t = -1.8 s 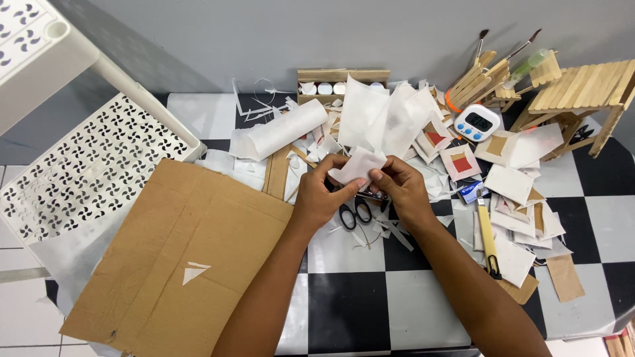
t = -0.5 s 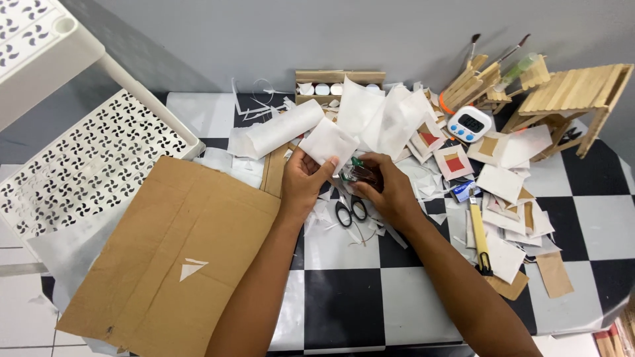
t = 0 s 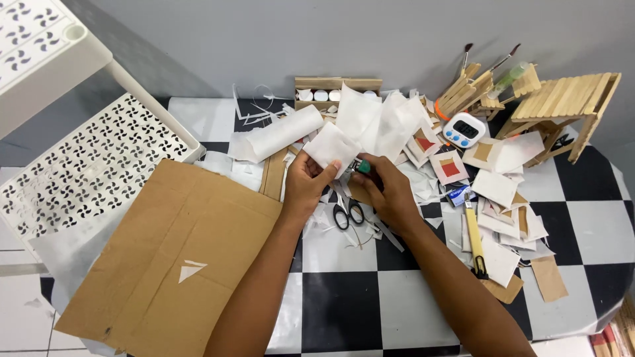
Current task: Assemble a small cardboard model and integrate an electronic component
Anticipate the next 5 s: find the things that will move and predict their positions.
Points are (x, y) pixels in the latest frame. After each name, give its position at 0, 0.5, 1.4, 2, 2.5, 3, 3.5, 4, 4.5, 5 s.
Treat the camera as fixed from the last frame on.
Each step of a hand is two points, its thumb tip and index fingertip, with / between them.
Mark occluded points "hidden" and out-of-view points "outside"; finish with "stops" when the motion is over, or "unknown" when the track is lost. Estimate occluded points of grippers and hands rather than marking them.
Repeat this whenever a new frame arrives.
white paper-wrapped cardboard square: (331, 149) (336, 150) (341, 155) (338, 157) (340, 154) (340, 155) (340, 156) (338, 158) (340, 161) (328, 144)
small green stapler: (362, 168) (362, 171) (363, 177) (362, 175) (361, 176) (362, 175) (361, 175) (362, 173) (363, 172) (369, 153)
left hand: (341, 160)/(328, 152) (342, 161)/(331, 158) (347, 167)/(339, 158) (343, 166)/(337, 157) (343, 163)/(338, 156) (342, 164)/(336, 158) (343, 164)/(336, 158) (357, 179)/(343, 165) (358, 173)/(348, 167) (327, 153)/(326, 140)
right hand: (357, 176)/(360, 156) (365, 175)/(358, 159) (360, 180)/(359, 167) (361, 180)/(359, 169) (361, 183)/(359, 169) (365, 182)/(361, 169) (363, 183)/(360, 170) (362, 181)/(359, 169) (363, 177)/(360, 165) (375, 171)/(369, 154)

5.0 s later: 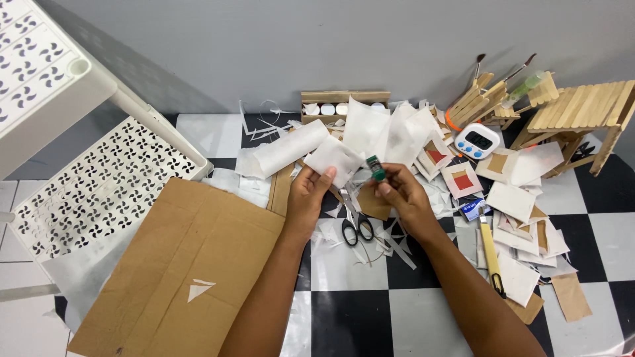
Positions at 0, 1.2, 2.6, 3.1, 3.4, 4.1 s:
white paper-wrapped cardboard square: (333, 160) (353, 182) (352, 193) (351, 193) (352, 194) (357, 188)
small green stapler: (376, 169) (389, 187) stops
left hand: (332, 169)/(332, 156) (353, 190)/(347, 167) (361, 197)/(351, 183) (363, 197)/(355, 186) (363, 198)/(355, 185) (366, 199)/(358, 191)
right hand: (383, 186)/(376, 169) (372, 193)/(374, 194) (371, 192)/(377, 185) (367, 195)/(370, 196) (367, 197)/(368, 195) (370, 195)/(374, 196)

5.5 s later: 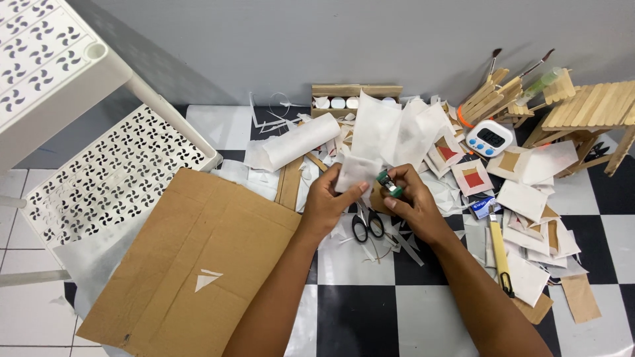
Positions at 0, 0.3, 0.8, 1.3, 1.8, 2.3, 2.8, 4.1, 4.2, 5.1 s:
small green stapler: (389, 183) (381, 179) (379, 187) stops
left hand: (368, 185)/(362, 174) (362, 177)/(355, 170) (367, 182)/(360, 174) (365, 186)/(358, 175) (361, 189)/(355, 178) (361, 188)/(355, 178) (361, 189)/(355, 177) (359, 181)/(356, 178) (359, 181)/(354, 177) (375, 202)/(364, 175)

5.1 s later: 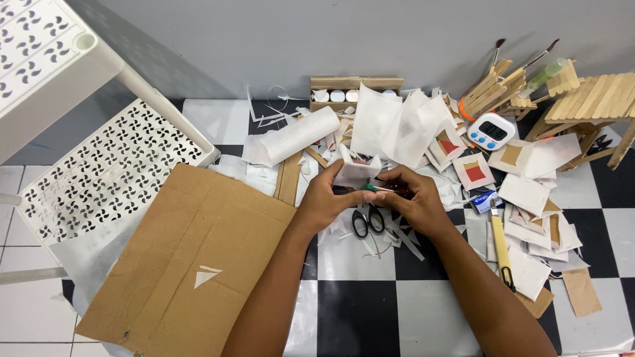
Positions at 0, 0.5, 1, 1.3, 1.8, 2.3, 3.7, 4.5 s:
white paper-wrapped cardboard square: (357, 173) (356, 175) (324, 155) (319, 152) (327, 161) (333, 164) (310, 137) (320, 141)
black-handled scissors: (365, 214) (365, 214) (365, 214) (365, 214) (365, 208) (368, 211) (374, 191) (370, 176)
left hand: (375, 197)/(364, 170) (366, 196)/(358, 180) (328, 151)/(329, 147) (331, 158)/(320, 144) (332, 161)/(335, 154) (326, 165)/(318, 150) (309, 150)/(296, 130) (323, 157)/(305, 134)
right hand: (375, 196)/(378, 181) (374, 196)/(375, 183) (368, 191)/(377, 169) (371, 184)/(377, 164) (354, 228)/(363, 216) (367, 215)/(369, 197) (380, 200)/(382, 167) (378, 189)/(377, 167)

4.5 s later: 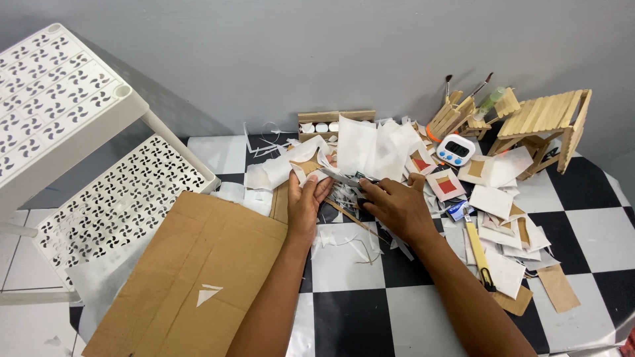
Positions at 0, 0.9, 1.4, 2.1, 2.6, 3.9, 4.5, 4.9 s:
left hand: (314, 177)/(297, 159) (312, 177)/(299, 159) (313, 178)/(299, 161) (315, 176)/(299, 163) (304, 173)/(289, 157) (309, 175)/(313, 165) stops

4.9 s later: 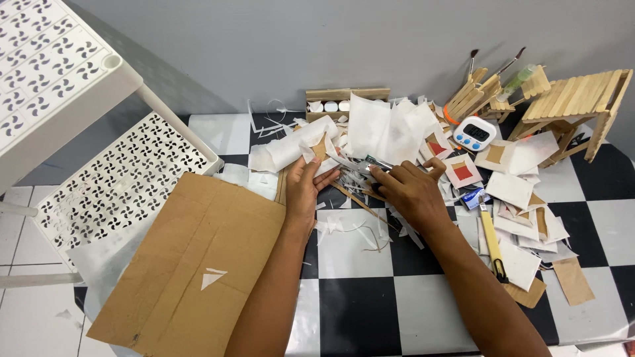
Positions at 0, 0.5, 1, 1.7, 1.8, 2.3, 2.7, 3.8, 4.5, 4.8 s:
white paper-wrapped cardboard square: (320, 152) (317, 153) (317, 159) (319, 161) (319, 160) (317, 162) (318, 163) (311, 161) (320, 162) (321, 161)
black-handled scissors: (361, 170) (375, 173) (371, 171) (367, 176) (366, 175) (360, 171) (361, 171) (373, 170) (364, 174) (363, 173)
right hand: (379, 185)/(371, 172) (383, 188)/(382, 159) (384, 188)/(381, 163) (384, 187)/(377, 164) (385, 186)/(378, 164) (382, 186)/(373, 167) (384, 184)/(374, 169) (386, 190)/(383, 162) (380, 192)/(374, 168) (382, 190)/(374, 168)

